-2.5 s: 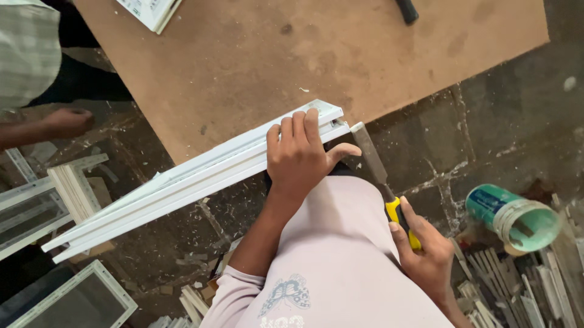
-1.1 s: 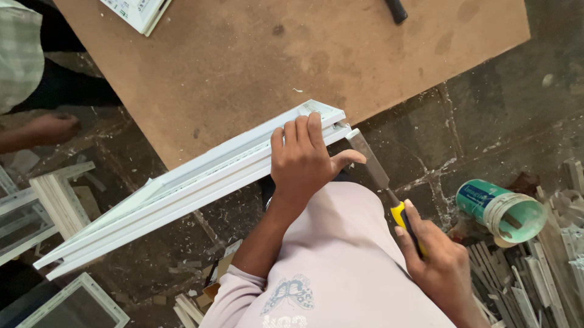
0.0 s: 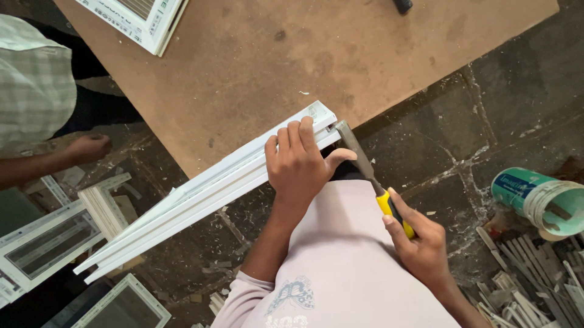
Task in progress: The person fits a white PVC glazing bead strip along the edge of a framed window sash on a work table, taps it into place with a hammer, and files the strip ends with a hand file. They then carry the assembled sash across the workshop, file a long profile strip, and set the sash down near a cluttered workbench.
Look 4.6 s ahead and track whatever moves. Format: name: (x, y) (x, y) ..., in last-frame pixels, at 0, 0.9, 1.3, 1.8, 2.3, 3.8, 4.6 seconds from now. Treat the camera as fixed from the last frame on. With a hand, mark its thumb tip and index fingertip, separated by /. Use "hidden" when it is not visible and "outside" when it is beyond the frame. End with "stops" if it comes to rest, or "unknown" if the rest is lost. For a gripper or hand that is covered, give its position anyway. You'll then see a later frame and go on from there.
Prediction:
white PVC window sash: (219, 186) (217, 183) (217, 178) (219, 176) (208, 191) (211, 184) (216, 170)
yellow-handled hand file: (376, 184) (383, 181) (384, 183) (411, 138) (384, 146) (234, 226) (218, 253)
left hand: (359, 149)/(306, 121) (362, 149)/(308, 124) (362, 148)/(310, 124) (353, 138)/(308, 119) (346, 133)/(316, 107) (184, 214)/(158, 203) (200, 211)/(178, 190)
right hand: (386, 219)/(393, 191) (395, 217)/(400, 188) (395, 215)/(401, 185) (410, 169)/(398, 154) (390, 173)/(380, 157) (256, 252)/(244, 228) (231, 278)/(221, 261)

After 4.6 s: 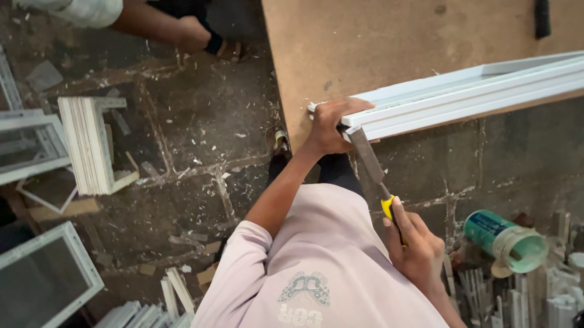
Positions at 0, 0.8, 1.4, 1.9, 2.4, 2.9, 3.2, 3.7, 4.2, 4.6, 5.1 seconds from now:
white PVC window sash: (474, 89) (469, 86) (477, 86) (472, 83) (474, 82) (473, 83) (472, 82) (472, 77) (472, 78) (472, 80) (473, 85)
yellow-handled hand file: (381, 189) (382, 189) (377, 184) (382, 200) (374, 194) (377, 193) (375, 188) (378, 195) (378, 197) (376, 198) (366, 167)
left hand: (376, 138)/(370, 106) (368, 134)/(369, 104) (367, 137)/(367, 112) (367, 133)/(366, 108) (366, 133)/(366, 108) (367, 130)/(366, 107) (367, 132)/(364, 107) (366, 130)/(363, 105) (366, 133)/(366, 107) (366, 131)/(365, 107) (363, 137)/(364, 114)
right hand: (389, 220)/(397, 197) (384, 223)/(395, 196) (380, 218)/(387, 192) (383, 234)/(396, 207) (377, 226)/(389, 203) (378, 224)/(388, 201) (377, 217)/(386, 193) (381, 227)/(393, 203) (381, 231)/(392, 205) (381, 234)/(390, 207) (373, 204)/(384, 178)

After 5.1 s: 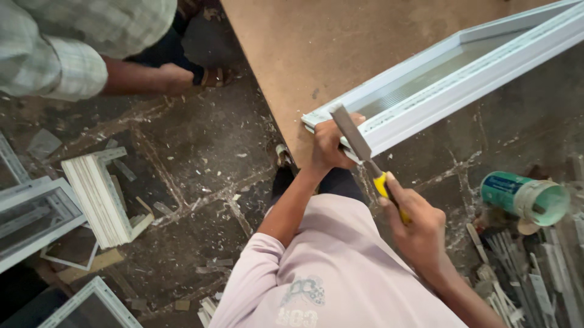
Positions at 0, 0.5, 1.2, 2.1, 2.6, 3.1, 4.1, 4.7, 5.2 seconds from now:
white PVC window sash: (456, 68) (449, 64) (446, 64) (453, 65) (448, 64) (446, 69) (452, 71) (445, 73) (460, 66)
yellow-handled hand file: (372, 169) (396, 200) (391, 198) (382, 178) (390, 189) (394, 194) (375, 159) (417, 166) (391, 146)
left hand: (363, 139)/(358, 118) (366, 128)/(352, 102) (360, 126)/(354, 105) (365, 137)/(359, 112) (363, 130)/(356, 108) (366, 132)/(359, 110) (365, 140)/(362, 119) (362, 137)/(351, 108) (355, 143)/(352, 105)
right hand: (387, 203)/(393, 177) (406, 234)/(414, 209) (402, 229)/(407, 204) (393, 212)/(396, 188) (399, 221)/(402, 198) (403, 228)/(407, 206) (385, 192)/(393, 169) (405, 190)/(402, 179) (390, 153)/(381, 154)

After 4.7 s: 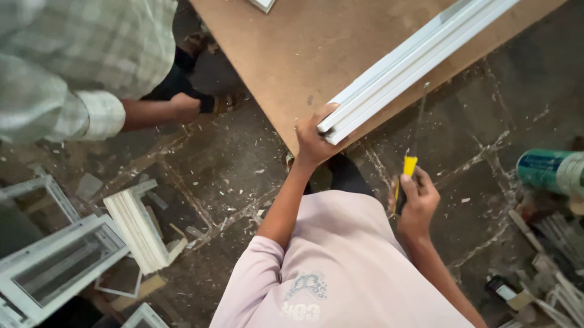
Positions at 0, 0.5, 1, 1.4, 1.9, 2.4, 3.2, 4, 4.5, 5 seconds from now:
white PVC window sash: (415, 56) (426, 47) (445, 29) (435, 32) (435, 29) (435, 30) (436, 26) (433, 26) (440, 22) (440, 21)
yellow-handled hand file: (412, 151) (394, 138) (424, 96) (424, 63) (425, 55) (426, 55) (406, 64) (388, 74) (384, 77) (384, 78)
left hand: (352, 131)/(335, 106) (339, 136)/(329, 102) (388, 83)/(368, 56) (386, 80)/(367, 56) (387, 80)/(366, 57) stops
right hand: (404, 176)/(401, 166) (395, 145)/(386, 147) (430, 93)/(409, 105) (431, 63)/(404, 80) (432, 55)/(405, 74) (433, 55)/(406, 73) (414, 64)/(391, 80) (395, 73)/(375, 86) stops

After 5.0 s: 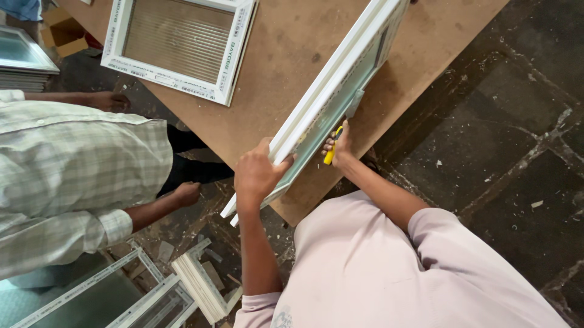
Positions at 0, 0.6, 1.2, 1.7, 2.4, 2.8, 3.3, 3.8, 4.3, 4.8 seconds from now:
white PVC window sash: (327, 95) (325, 97) (325, 99) (324, 98) (328, 94) (329, 95) (338, 114) (339, 173) (293, 209) (214, 247)
yellow-handled hand file: (342, 125) (342, 126) (342, 128) (341, 129) (371, 124) (409, 63) (394, 66) (394, 66) (394, 66) hidden
left hand: (294, 157)/(274, 145) (295, 157)/(275, 146) (296, 155)/(275, 148) (296, 154)/(274, 150) (297, 157)/(276, 149) (297, 159)/(280, 143) (305, 177)/(293, 152) (256, 260)/(238, 239) (227, 259)/(208, 250) (201, 269)/(204, 250)
right hand: (349, 117)/(335, 135) (347, 116)/(336, 136) (346, 115)/(338, 138) (345, 116)/(336, 143) (375, 120)/(361, 133) (396, 76)/(413, 69) (408, 13)/(392, 19) (458, 50)/(445, 42) (385, 154)/(386, 128) (212, 275)/(197, 244)

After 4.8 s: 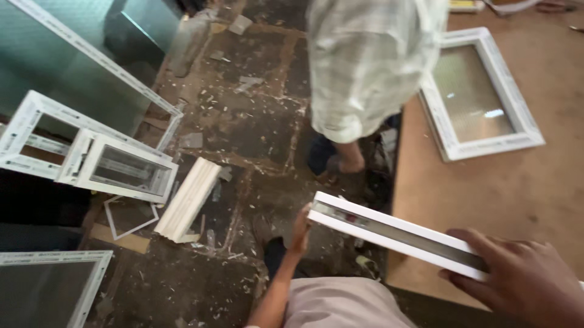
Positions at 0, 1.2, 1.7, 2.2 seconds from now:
white PVC window sash: (397, 237) (263, 66) (283, 28) outside
left hand: (311, 219)/(315, 207) (255, 62)/(267, 47) (275, 26)/(279, 26) outside
right hand: (455, 275)/(456, 237) (270, 93)/(281, 82) (280, 35)/(294, 24) outside

